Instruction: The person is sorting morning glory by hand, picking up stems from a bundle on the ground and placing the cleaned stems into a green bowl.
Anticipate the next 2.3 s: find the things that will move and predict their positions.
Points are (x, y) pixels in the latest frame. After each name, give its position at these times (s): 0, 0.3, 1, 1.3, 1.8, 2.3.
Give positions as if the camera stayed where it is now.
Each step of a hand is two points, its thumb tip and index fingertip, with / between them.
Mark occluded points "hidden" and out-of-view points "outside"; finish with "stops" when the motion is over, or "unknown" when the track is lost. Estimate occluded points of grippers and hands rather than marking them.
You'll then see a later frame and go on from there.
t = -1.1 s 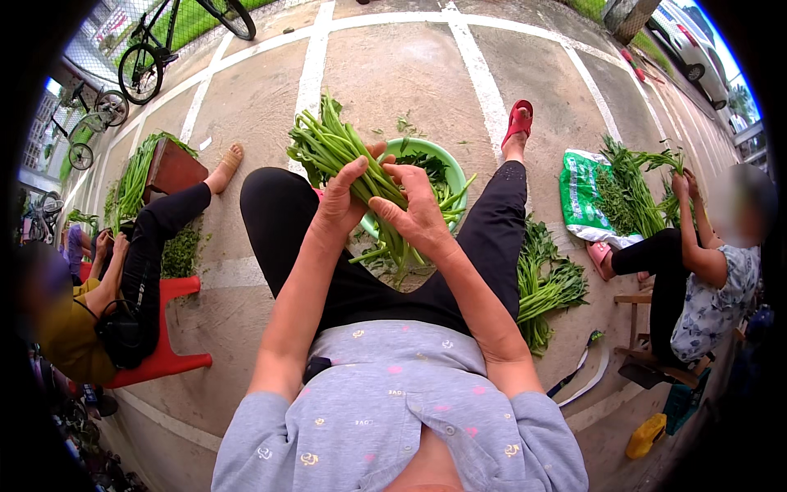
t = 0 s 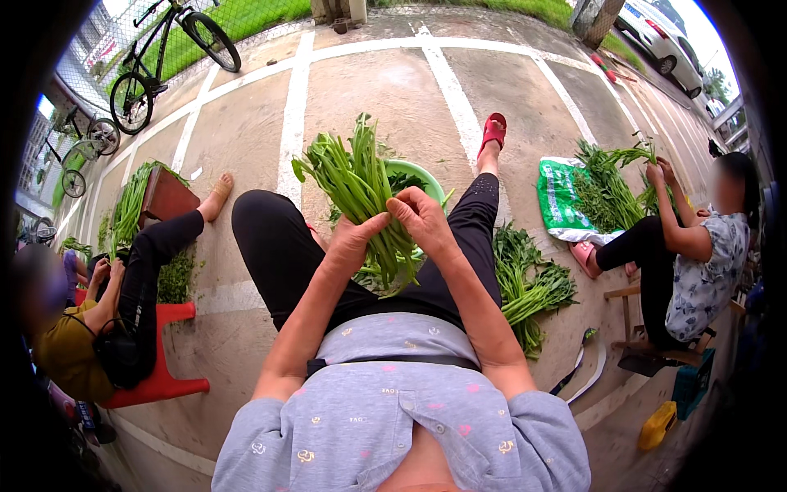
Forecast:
bunch of morning glory stems: (365, 200) (370, 202) (365, 210) (342, 218) (364, 205) (353, 222)
leafy morning glory stem: hidden hidden hidden (532, 198) (396, 210) (526, 205)
left hand: (384, 214)/(385, 197) (384, 215)/(388, 198) (372, 207)/(371, 195) (331, 196)/(332, 192) (383, 213)/(384, 200) (358, 205)/(355, 195)
right hand: (389, 203)/(394, 204) (402, 199)/(402, 199) (403, 206)/(405, 197) (543, 180)/(542, 178) (392, 225)/(395, 202) (533, 179)/(534, 176)

